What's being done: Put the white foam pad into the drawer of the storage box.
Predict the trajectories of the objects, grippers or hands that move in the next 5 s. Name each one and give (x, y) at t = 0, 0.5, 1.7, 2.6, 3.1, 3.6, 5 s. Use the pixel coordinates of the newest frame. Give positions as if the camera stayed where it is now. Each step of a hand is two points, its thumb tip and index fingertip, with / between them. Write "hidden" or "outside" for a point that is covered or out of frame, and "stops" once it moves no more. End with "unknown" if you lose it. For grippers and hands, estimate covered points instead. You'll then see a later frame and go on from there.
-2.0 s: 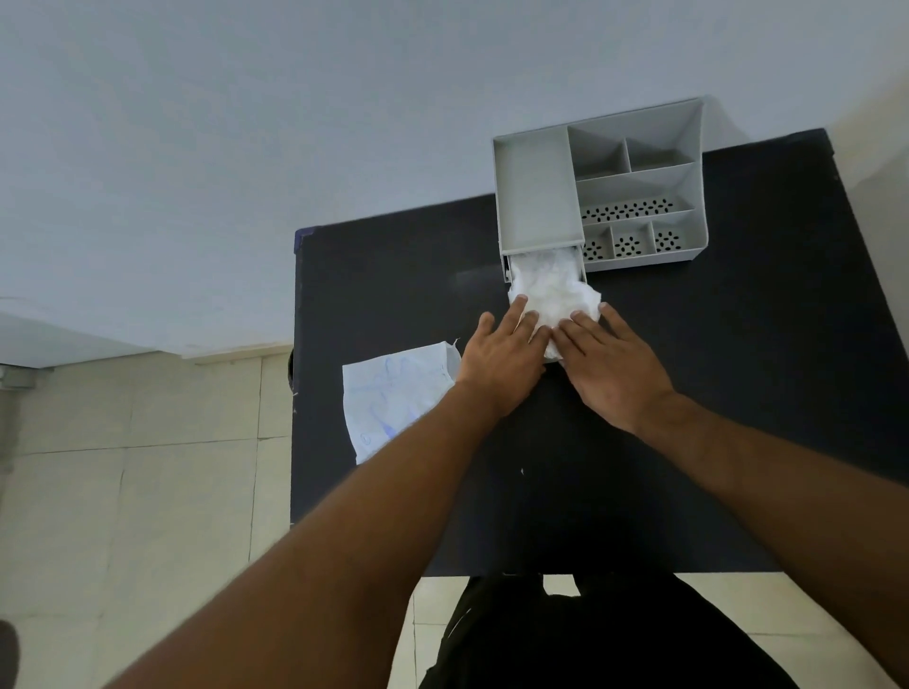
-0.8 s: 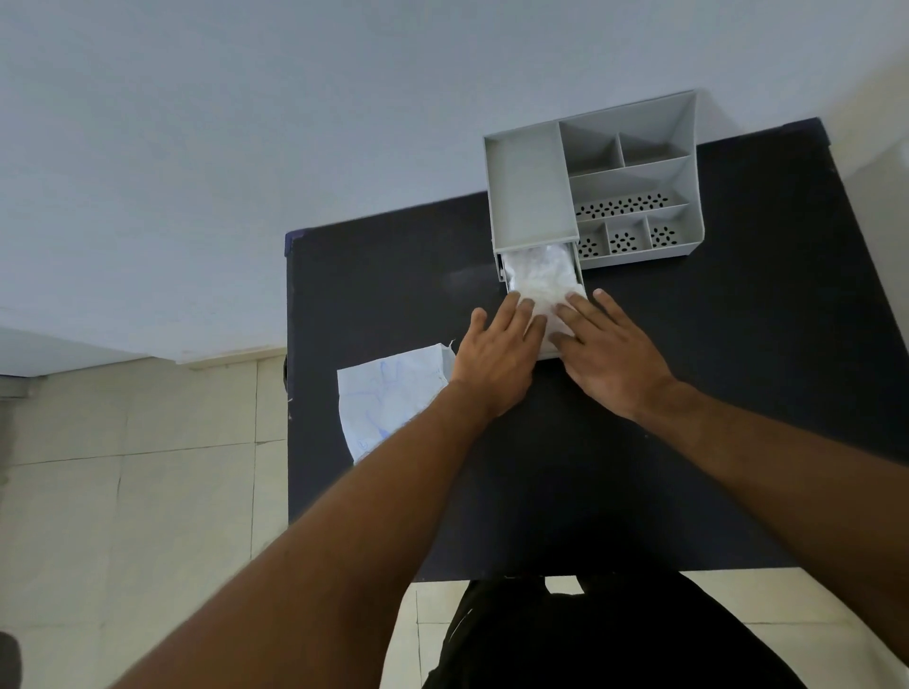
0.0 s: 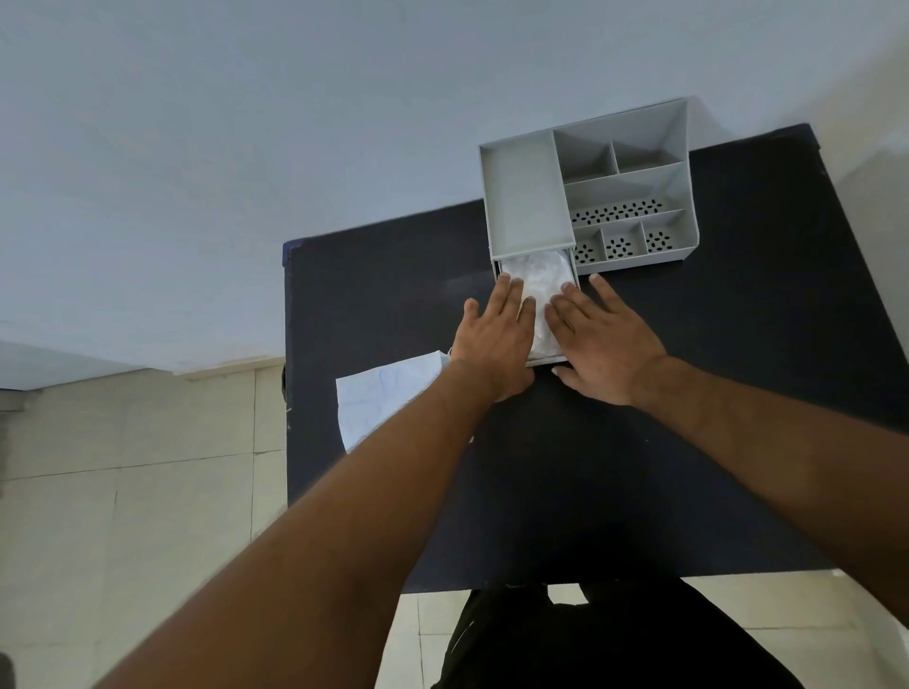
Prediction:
white foam pad: (541, 300) (538, 302) (538, 301) (539, 288) (537, 279) (536, 275) (538, 264)
grey storage box drawer: (543, 327) (543, 327) (539, 324) (540, 312) (541, 308) (539, 304) (538, 272)
left hand: (531, 367)/(526, 293) (530, 373)/(518, 275) (539, 363)/(514, 273) (533, 340)/(525, 269) (528, 343)/(519, 275) (524, 340)/(521, 279) (530, 304)/(530, 279)
right hand: (554, 365)/(552, 300) (537, 375)/(544, 266) (534, 366)/(545, 276) (530, 345)/(544, 272) (527, 345)/(537, 270) (530, 337)/(538, 268) (557, 312)/(546, 274)

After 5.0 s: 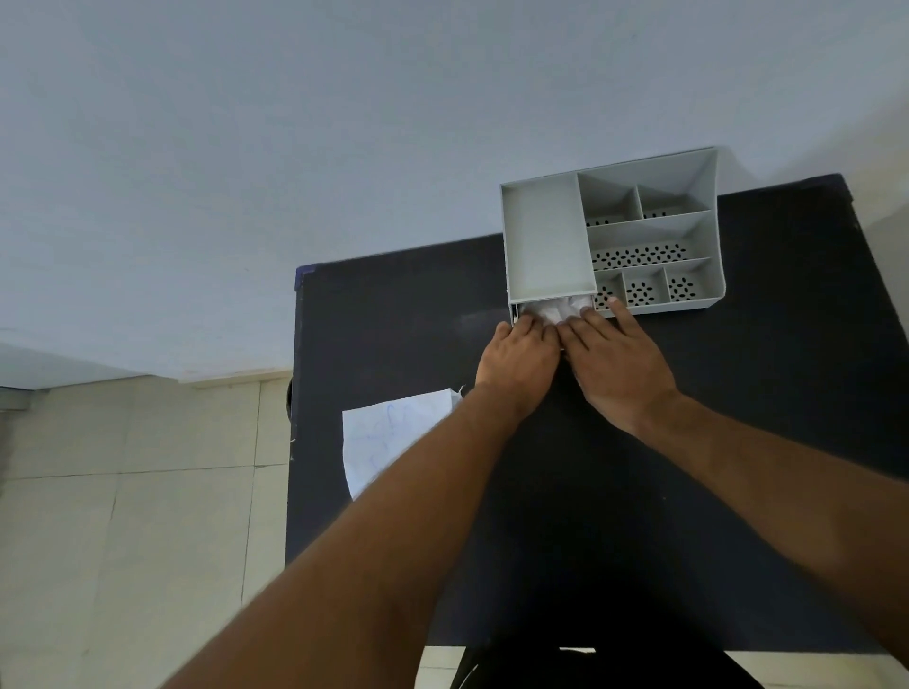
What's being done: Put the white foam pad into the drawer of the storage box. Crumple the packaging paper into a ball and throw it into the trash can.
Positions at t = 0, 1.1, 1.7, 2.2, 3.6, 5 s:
grey storage box drawer: (557, 320) (553, 322) (553, 319) (552, 304) (512, 331) hidden
white packaging paper: (401, 440) (401, 440) (401, 440) (401, 440) (329, 498) outside
left hand: (547, 351)/(548, 323) (529, 359)/(534, 310) (532, 348)/(539, 305) (517, 315)/(542, 264) (317, 497)/(318, 469) outside
right hand: (575, 362)/(565, 320) (569, 337)/(556, 309) (573, 328)/(568, 310) (570, 307)/(559, 262) (345, 518)/(353, 466) outside

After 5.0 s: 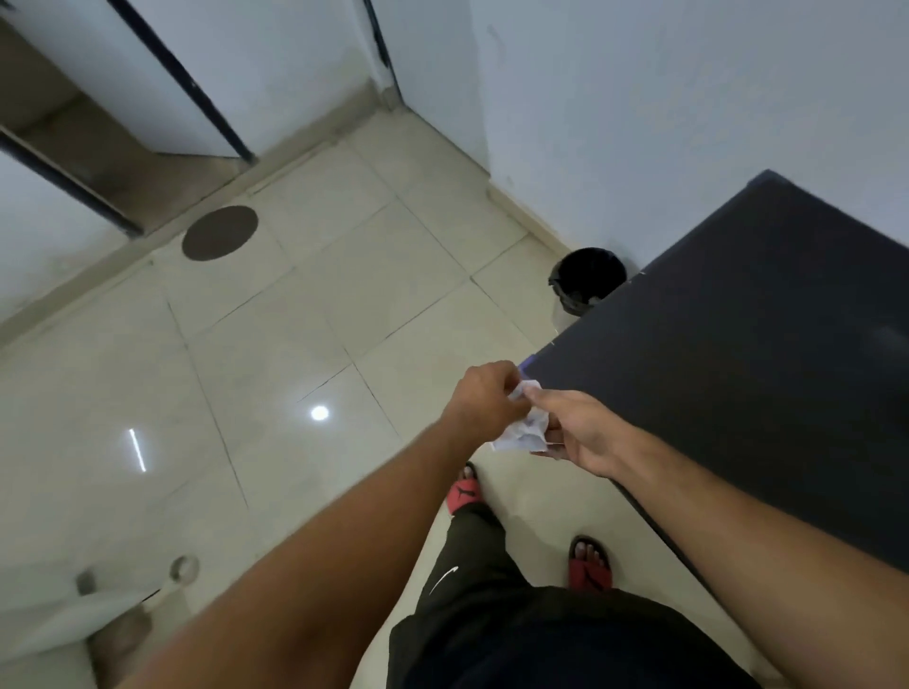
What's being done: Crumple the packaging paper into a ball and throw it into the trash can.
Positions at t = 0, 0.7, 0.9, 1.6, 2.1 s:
white packaging paper: (525, 422) (368, 260) (384, 216) (475, 135) (539, 133)
left hand: (526, 396)/(520, 393) (407, 298)/(405, 288) (419, 262)/(408, 256) (488, 195)/(482, 189) (539, 174)/(548, 178)
right hand: (518, 390)/(510, 406) (410, 279)/(407, 285) (419, 262)/(432, 246) (488, 187)/(485, 182) (552, 193)/(562, 193)

